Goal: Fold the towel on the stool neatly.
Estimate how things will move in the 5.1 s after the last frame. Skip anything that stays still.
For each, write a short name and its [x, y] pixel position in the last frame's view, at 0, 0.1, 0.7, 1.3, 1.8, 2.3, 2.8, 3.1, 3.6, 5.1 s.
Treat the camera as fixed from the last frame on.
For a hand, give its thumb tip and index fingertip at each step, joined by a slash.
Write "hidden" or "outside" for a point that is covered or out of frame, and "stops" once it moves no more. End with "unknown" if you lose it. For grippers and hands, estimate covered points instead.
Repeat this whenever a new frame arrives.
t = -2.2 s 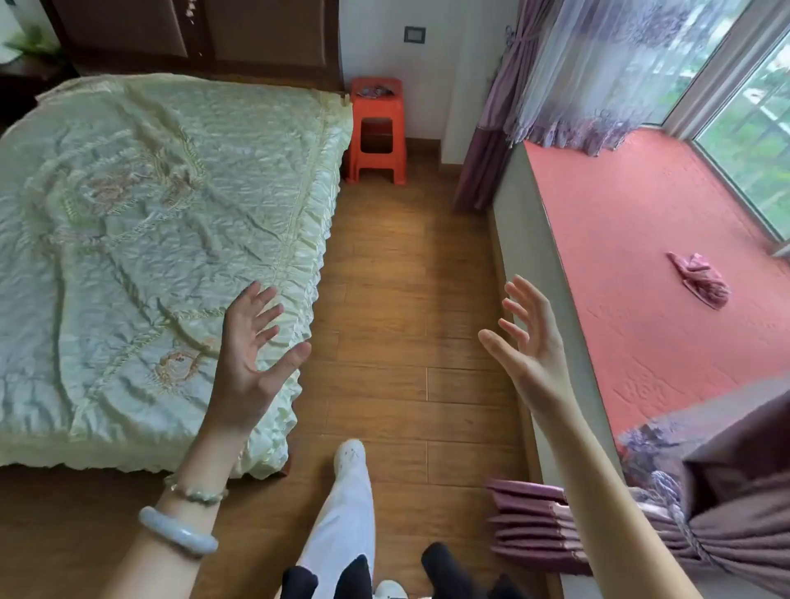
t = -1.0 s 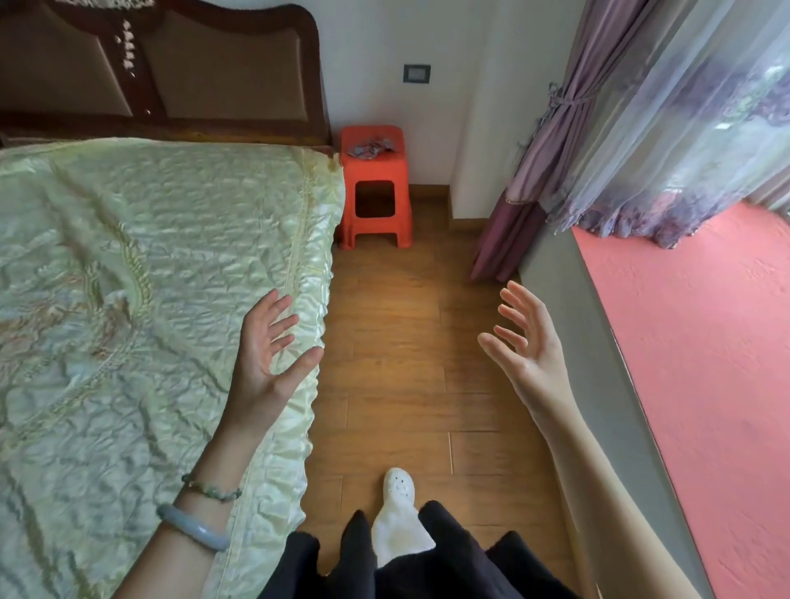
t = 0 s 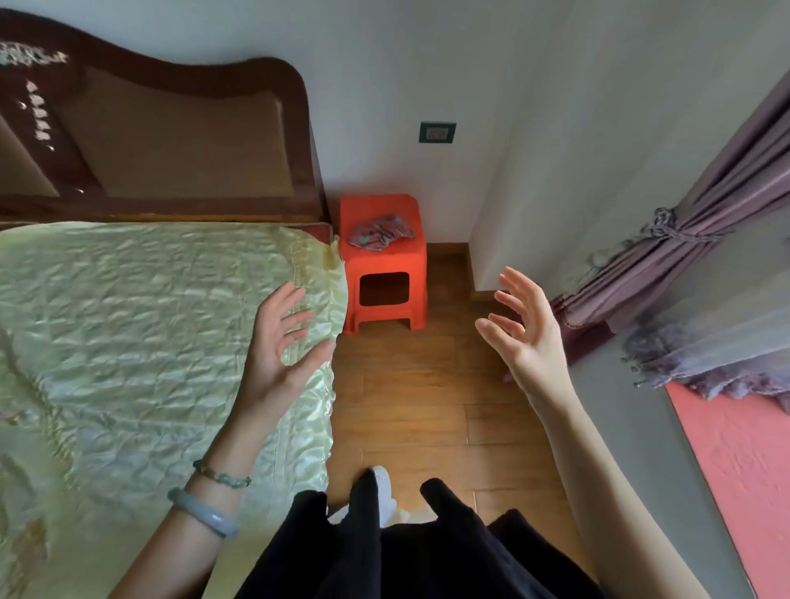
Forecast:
pink towel with gray polka dots: [380, 232] [380, 232] [380, 232] [380, 232] [380, 232] [383, 230] [382, 229] [380, 205] [366, 156] [377, 195]
left hand: [335, 343]/[299, 280] [335, 304]/[303, 248] [352, 173]/[327, 146] [359, 183]/[348, 170] [374, 240]/[372, 231] [381, 249]/[375, 240] [362, 247]/[362, 245] [366, 206]/[366, 208] [366, 141]/[368, 138] [348, 206]/[349, 207]
right hand: [477, 318]/[501, 268] [466, 285]/[488, 240] [432, 154]/[443, 135] [412, 171]/[413, 156] [412, 234]/[409, 224] [416, 238]/[413, 235] [409, 225]/[406, 222] [382, 210]/[381, 209] [378, 151]/[384, 147] [408, 178]/[406, 174]

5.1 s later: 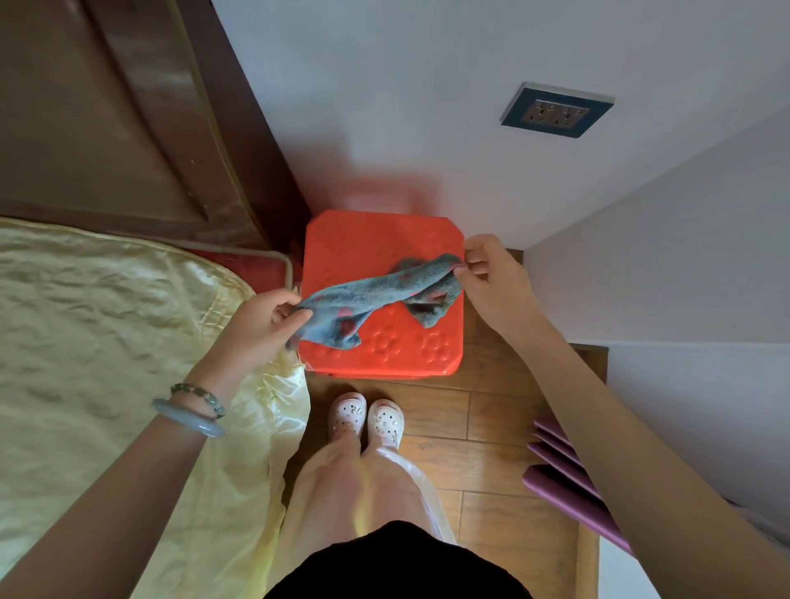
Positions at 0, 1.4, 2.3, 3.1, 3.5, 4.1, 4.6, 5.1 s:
pink towel with gray polka dots: [378, 296] [410, 265] outside outside [387, 246] [373, 366] [373, 311] [378, 296]
left hand: [306, 313]/[307, 319] [343, 206]/[368, 181] unknown
right hand: [459, 269]/[458, 250] [399, 257]/[394, 237] outside outside [563, 271]/[550, 255] [480, 503]/[476, 503] [461, 357]/[449, 350] [447, 238]/[445, 235]

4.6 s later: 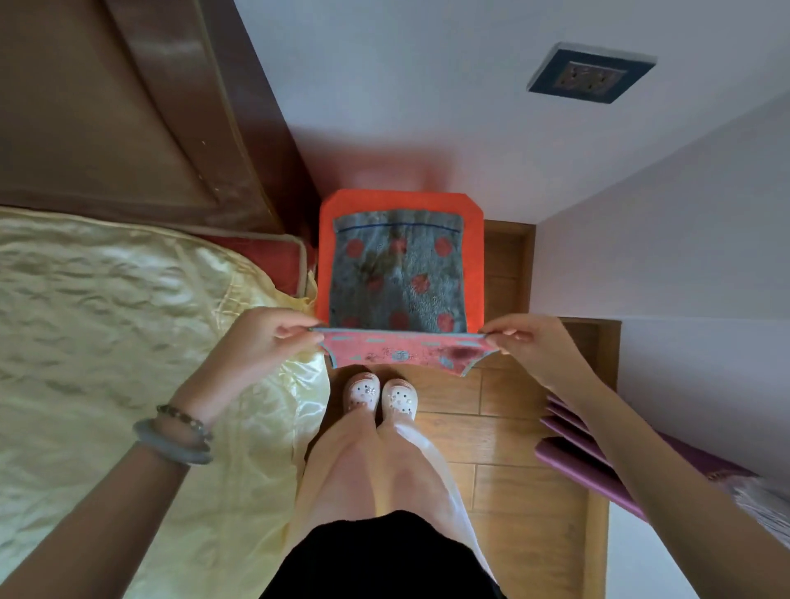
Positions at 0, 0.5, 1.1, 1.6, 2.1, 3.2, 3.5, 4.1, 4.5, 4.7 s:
pink towel with gray polka dots: [399, 296] [398, 279] [399, 281] [397, 283] [399, 290] [399, 295] [400, 295] [399, 297] [397, 287] [378, 281]
left hand: [322, 336]/[334, 328] [332, 218]/[336, 209] [350, 305]/[346, 285] [326, 366]/[328, 349] [327, 360]/[326, 364] [328, 260]/[329, 253] [345, 283]/[336, 262] [334, 332]/[330, 323] [321, 268]/[322, 266] [308, 240]/[313, 235]
right hand: [490, 340]/[478, 334] [469, 216]/[466, 213] [458, 267]/[456, 257] [463, 375]/[458, 354] [479, 368]/[472, 360] [473, 265]/[467, 262] [470, 273]/[470, 257] [463, 333]/[459, 324] [435, 352]/[435, 349] [385, 359]/[388, 360]

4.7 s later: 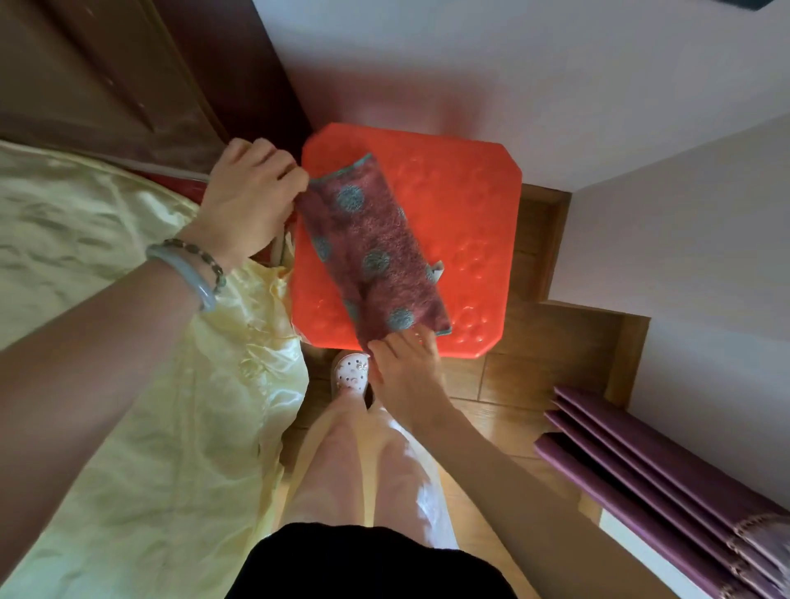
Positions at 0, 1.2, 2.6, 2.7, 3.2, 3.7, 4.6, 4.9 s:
pink towel with gray polka dots: [374, 256] [368, 263] [373, 278] [373, 278] [373, 278] [375, 280] [406, 320] [519, 436]
left hand: [281, 193]/[289, 185] [321, 212]/[322, 193] [349, 324]/[342, 293] [346, 317]/[324, 266] [363, 314]/[316, 251] [343, 282]/[341, 279] [343, 308]/[350, 283] [341, 395]/[383, 355]
right hand: [375, 358]/[378, 358] [372, 185]/[352, 181] [429, 276]/[421, 258] [415, 294]/[413, 254] [411, 274]/[414, 238] [401, 266]/[411, 238] [452, 328]/[441, 292] [617, 453]/[566, 311]

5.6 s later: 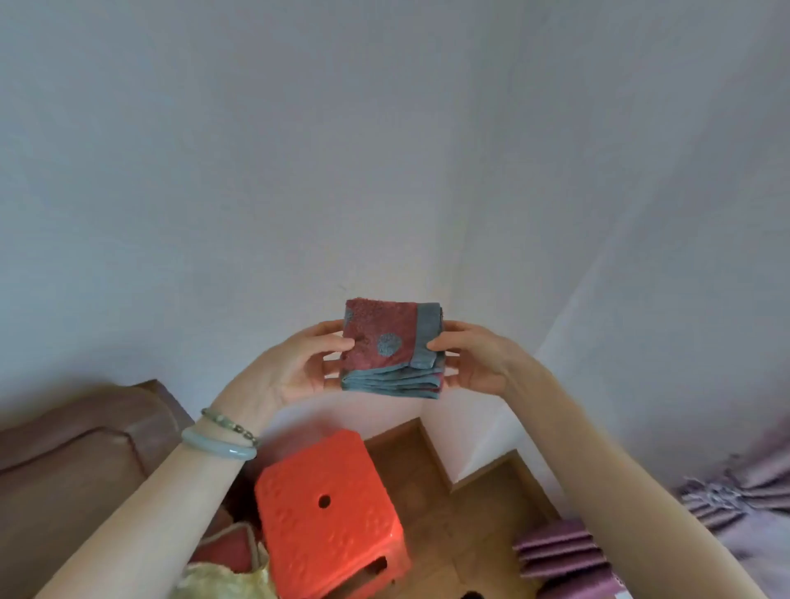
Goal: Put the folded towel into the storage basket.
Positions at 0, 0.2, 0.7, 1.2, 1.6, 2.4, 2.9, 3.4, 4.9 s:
pink towel with gray polka dots: [393, 346] [453, 339] outside hidden hidden hidden hidden hidden hidden
left hand: [354, 348]/[365, 327] [418, 335]/[426, 313] [739, 446]/[750, 434] outside unknown
right hand: [424, 350]/[415, 333] [490, 351]/[479, 333] outside unknown

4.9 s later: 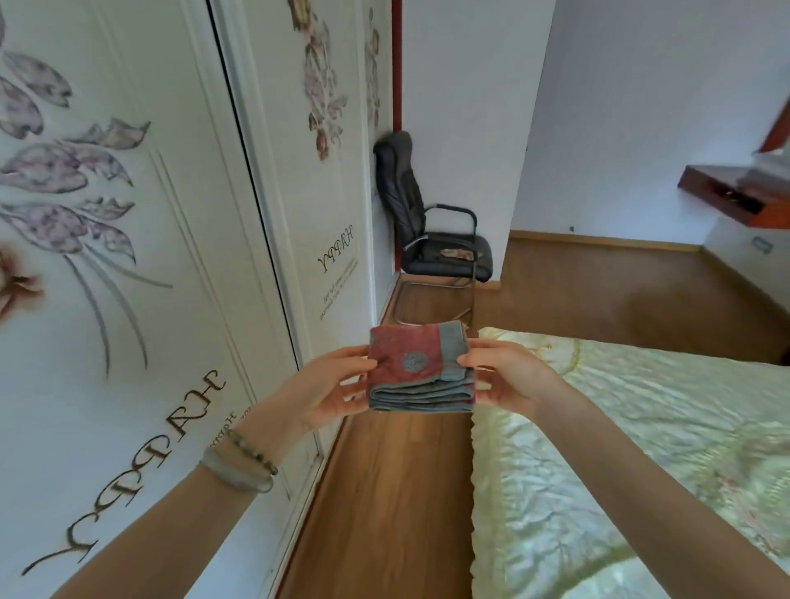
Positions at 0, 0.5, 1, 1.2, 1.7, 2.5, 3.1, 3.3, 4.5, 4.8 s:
pink towel with gray polka dots: [421, 367] [423, 245] [444, 205] [456, 187] [484, 176] [550, 165] [627, 157] [649, 159] [787, 154] outside
left hand: [378, 367]/[383, 354] [398, 241]/[405, 236] [425, 201]/[430, 198] [439, 184]/[443, 181] [470, 172]/[475, 171] [540, 161]/[547, 162] [615, 153]/[622, 154] [638, 154]/[645, 155] [777, 149]/[785, 149] outside
right hand: [454, 363]/[444, 353] [442, 243]/[439, 244] [458, 201]/[455, 206] [468, 184]/[467, 187] [496, 175]/[496, 175] [558, 166]/[561, 163] [635, 157]/[640, 159] [657, 159]/[662, 160] outside outside

